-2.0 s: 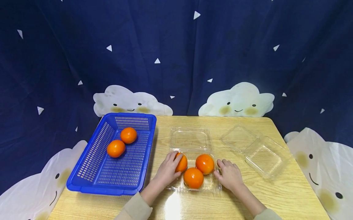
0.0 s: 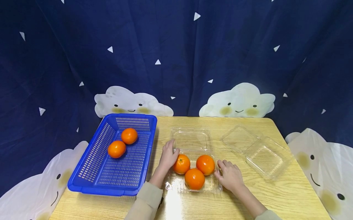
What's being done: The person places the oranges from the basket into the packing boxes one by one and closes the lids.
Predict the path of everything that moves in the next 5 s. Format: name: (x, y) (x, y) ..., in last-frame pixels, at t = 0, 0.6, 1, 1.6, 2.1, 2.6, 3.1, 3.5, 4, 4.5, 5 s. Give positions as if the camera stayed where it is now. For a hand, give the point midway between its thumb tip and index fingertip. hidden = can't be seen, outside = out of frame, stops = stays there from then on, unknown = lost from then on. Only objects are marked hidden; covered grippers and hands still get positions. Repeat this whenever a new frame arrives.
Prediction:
left hand: (178, 143) (174, 140) (173, 138) (174, 138) (175, 134) (176, 130) (177, 125) (178, 125) (177, 129) (178, 136) (179, 141)

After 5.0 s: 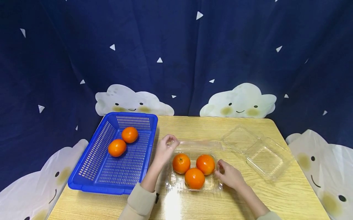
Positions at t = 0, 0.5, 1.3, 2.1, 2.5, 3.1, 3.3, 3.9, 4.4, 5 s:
left hand: (180, 141) (180, 144) (181, 149) (180, 161) (180, 168) (180, 176) (181, 178) (174, 175) (168, 174) (170, 188)
right hand: (217, 170) (225, 152) (219, 150) (216, 162) (215, 169) (214, 177) (214, 178) (219, 178) (221, 181) (219, 192)

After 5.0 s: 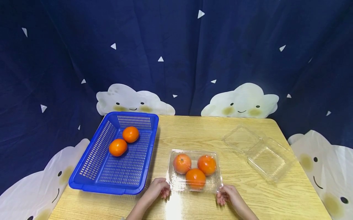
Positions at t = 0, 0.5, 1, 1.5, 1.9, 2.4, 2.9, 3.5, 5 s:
clear plastic clamshell box: (195, 170) (195, 171) (195, 171) (196, 171) (195, 171) (195, 170) (195, 170) (195, 168) (195, 143)
orange: (183, 163) (183, 163) (183, 163) (183, 163) (183, 163) (183, 163) (183, 163) (183, 161) (184, 138)
left hand: (171, 189) (170, 188) (171, 189) (168, 185) (171, 175) (178, 176) (183, 178) (183, 175) (186, 146)
right hand: (220, 193) (221, 193) (221, 194) (221, 189) (223, 178) (212, 179) (209, 180) (209, 177) (207, 149)

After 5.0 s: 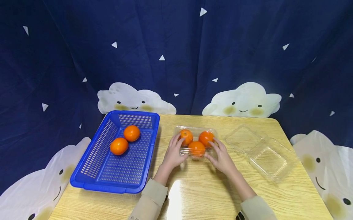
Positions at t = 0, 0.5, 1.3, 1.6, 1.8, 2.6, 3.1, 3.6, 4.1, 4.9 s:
clear plastic clamshell box: (196, 142) (196, 135) (194, 128) (194, 127) (194, 126) stops
orange: (185, 137) (186, 131) (185, 124) (184, 122) (184, 122) (184, 119) stops
left hand: (187, 146) (188, 138) (186, 130) (186, 129) (186, 128) (185, 125) (185, 125) (185, 124) (190, 126) (213, 140)
right hand: (208, 149) (208, 141) (206, 132) (205, 130) (205, 129) (204, 126) (204, 126) (204, 126) (212, 130) (243, 139)

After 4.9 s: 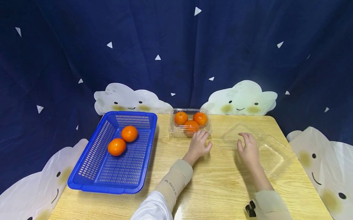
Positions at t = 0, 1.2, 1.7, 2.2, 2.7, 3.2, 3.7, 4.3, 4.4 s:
clear plastic clamshell box: (259, 151) (259, 151) (259, 152) (260, 152) (256, 154) (254, 153) (252, 151) (249, 153) (248, 153)
left hand: (211, 138) (241, 153) (244, 153) (248, 153) (243, 153) (241, 151) (239, 151) (236, 150) (235, 150)
right hand: (240, 137) (277, 154) (288, 159) (289, 166) (284, 169) (284, 168) (284, 161) (276, 154) (275, 154)

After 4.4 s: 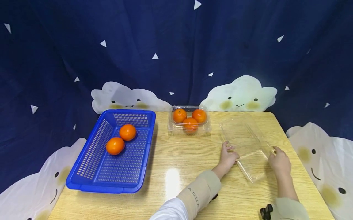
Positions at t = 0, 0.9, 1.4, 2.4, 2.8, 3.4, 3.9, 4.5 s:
clear plastic clamshell box: (248, 150) (239, 151) (233, 151) (220, 150) (215, 149) (208, 148) (201, 148) (194, 146)
left hand: (235, 148) (225, 146) (219, 145) (206, 142) (200, 141) (193, 140) (186, 139) (179, 140)
right hand: (274, 150) (264, 153) (258, 154) (244, 157) (238, 157) (230, 157) (222, 156) (214, 157)

